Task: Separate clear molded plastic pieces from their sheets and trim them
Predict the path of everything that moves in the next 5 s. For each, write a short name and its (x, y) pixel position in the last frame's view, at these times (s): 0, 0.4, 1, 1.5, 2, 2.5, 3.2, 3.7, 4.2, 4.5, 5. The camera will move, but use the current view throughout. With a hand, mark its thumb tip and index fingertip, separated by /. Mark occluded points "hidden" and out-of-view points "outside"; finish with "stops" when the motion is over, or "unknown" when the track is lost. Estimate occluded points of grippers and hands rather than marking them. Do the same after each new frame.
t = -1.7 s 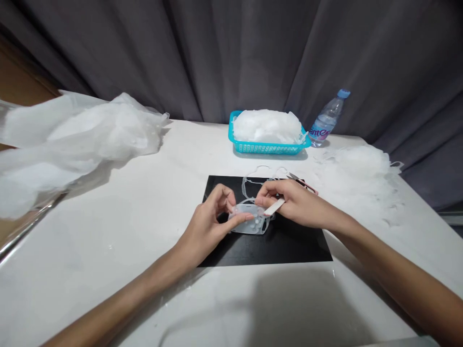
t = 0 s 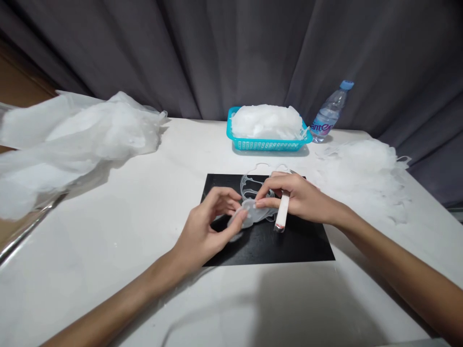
small clear molded plastic piece: (248, 214) (246, 220) (237, 209) (246, 225) (255, 226) (244, 209) (242, 210) (219, 163) (243, 108) (241, 114) (240, 107)
stringy clear plastic trim scrap: (258, 187) (257, 186) (262, 192) (258, 187) (262, 190) (270, 188) hidden hidden hidden hidden hidden
white craft knife: (282, 211) (276, 225) (289, 196) (271, 218) (273, 203) (277, 196) (318, 157) (349, 128) (298, 153) (284, 167) (269, 186)
left hand: (247, 214)/(241, 202) (246, 213)/(246, 216) (234, 196)/(230, 199) (250, 212)/(250, 215) (246, 233)/(255, 231) (235, 204)/(236, 205) (232, 198)/(233, 201) (227, 144)/(223, 149) (251, 97)/(247, 90) (252, 117)/(249, 111) (250, 102)/(245, 106)
right hand: (254, 207)/(257, 208) (257, 208)/(254, 211) (265, 190)/(258, 185) (254, 210)/(254, 210) (271, 190)/(271, 195) (274, 193)/(269, 176) unknown

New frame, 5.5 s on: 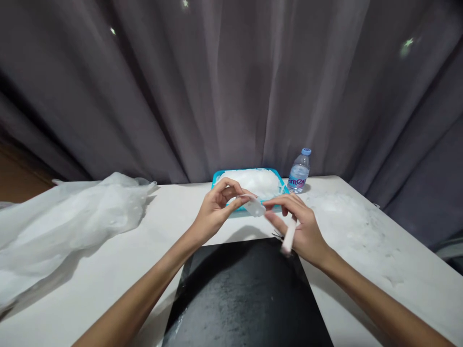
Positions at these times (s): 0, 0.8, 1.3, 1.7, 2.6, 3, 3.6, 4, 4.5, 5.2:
small clear molded plastic piece: (251, 203) (253, 204) (230, 185) hidden hidden hidden hidden hidden hidden hidden
white craft knife: (289, 237) (285, 240) (260, 266) (261, 268) (262, 271) (262, 270) (263, 271) (268, 273) (287, 291) (300, 252)
clear sheet of molded plastic pieces: hidden hidden hidden hidden (75, 232) (63, 204) (141, 233) (190, 251) (209, 271) (237, 268)
translucent plastic backing film: hidden hidden hidden hidden (65, 240) (55, 223) (92, 258) (120, 285) (139, 289) (146, 286)
left hand: (250, 198)/(240, 196) (254, 198)/(248, 196) (238, 187)/(235, 182) (219, 183)/(218, 177) (82, 198)/(75, 192) (50, 161)/(64, 171) unknown
right hand: (267, 210)/(264, 208) (272, 212)/(271, 213) (255, 239)/(256, 243) (257, 240)/(256, 245) (258, 245)/(256, 249) (257, 245)/(256, 249) (258, 246)/(257, 250) (249, 256)/(250, 242) (275, 255)/(263, 257) (302, 236)/(292, 235)

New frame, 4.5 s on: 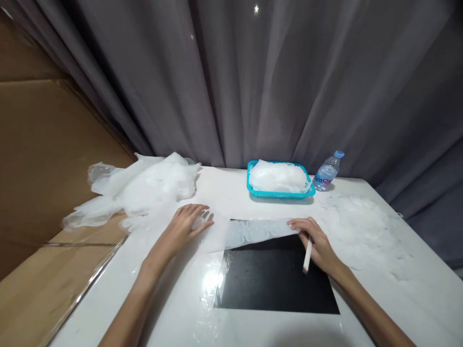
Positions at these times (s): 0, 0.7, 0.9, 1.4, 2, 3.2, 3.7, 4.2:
white craft knife: (307, 255) (317, 233) (321, 244) (272, 247) (270, 261) (244, 256) (254, 287) (253, 269)
clear sheet of molded plastic pieces: (250, 232) (268, 235) (266, 237) (256, 239) (260, 234) (272, 250) (284, 246) (274, 242)
translucent plastic backing film: (206, 233) (207, 232) (209, 234) (202, 239) (204, 242) (218, 255) (197, 256) (193, 256)
left hand: (215, 221)/(211, 212) (233, 238)/(236, 238) (235, 244)/(237, 239) (234, 238)/(235, 238) (235, 242)/(235, 241) (237, 242)/(231, 254) (222, 224)/(216, 238) (206, 228)/(215, 235)
right hand: (299, 231)/(291, 230) (321, 222)/(313, 220) (313, 225)/(305, 222) (265, 247)/(261, 225) (270, 239)/(259, 238) (238, 243)/(239, 243) (242, 257)/(246, 263) (244, 248)/(243, 252)

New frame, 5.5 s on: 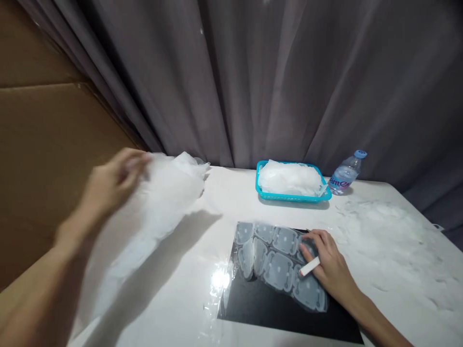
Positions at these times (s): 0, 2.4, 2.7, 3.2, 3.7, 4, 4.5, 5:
white craft knife: (310, 267) (305, 220) (300, 241) (296, 303) (300, 323) (306, 344) (309, 279) (318, 324)
clear sheet of molded plastic pieces: (279, 262) hidden (272, 276) (276, 278) (280, 283) (283, 288) (285, 286) (286, 293)
right hand: (302, 247)/(303, 240) (292, 214)/(287, 216) (295, 239)/(295, 224) (290, 314)/(297, 292) outside/(300, 316) outside/(309, 334) (300, 277)/(311, 275) (311, 327)/(318, 316)

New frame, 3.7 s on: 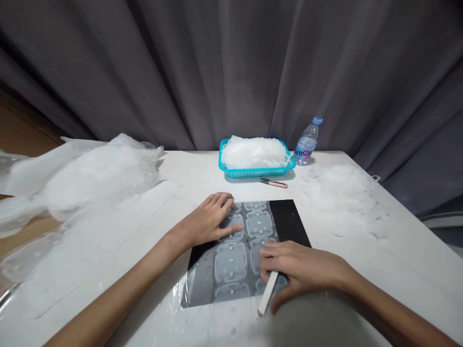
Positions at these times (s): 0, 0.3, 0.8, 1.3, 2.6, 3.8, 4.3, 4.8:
white craft knife: (268, 292) (273, 311) (275, 248) (284, 287) (299, 226) (295, 229) (304, 224) (298, 226)
clear sheet of molded plastic pieces: (246, 260) (249, 264) (252, 261) (253, 268) (258, 266) stops
left hand: (242, 229)/(236, 208) (257, 226)/(254, 211) (260, 234)/(263, 213) (264, 246)/(266, 217) (269, 237)/(265, 215) stops
right hand: (268, 318)/(268, 286) (270, 326)/(276, 300) (266, 249)/(277, 245) (277, 293)/(284, 281) (276, 225)/(273, 227) (273, 228)/(271, 231) (280, 226)/(279, 229) (277, 226)/(274, 229)

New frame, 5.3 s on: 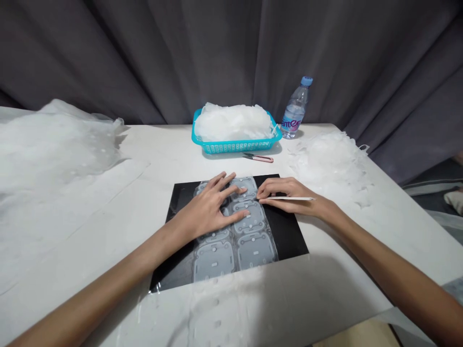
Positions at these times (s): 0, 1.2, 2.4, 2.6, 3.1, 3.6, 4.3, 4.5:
white craft knife: (285, 199) (288, 196) (275, 211) (277, 206) (276, 208) stops
right hand: (263, 201)/(261, 205) (262, 198)/(261, 200) (252, 209)/(245, 205) (254, 208)/(251, 207) (253, 209)/(250, 208) stops

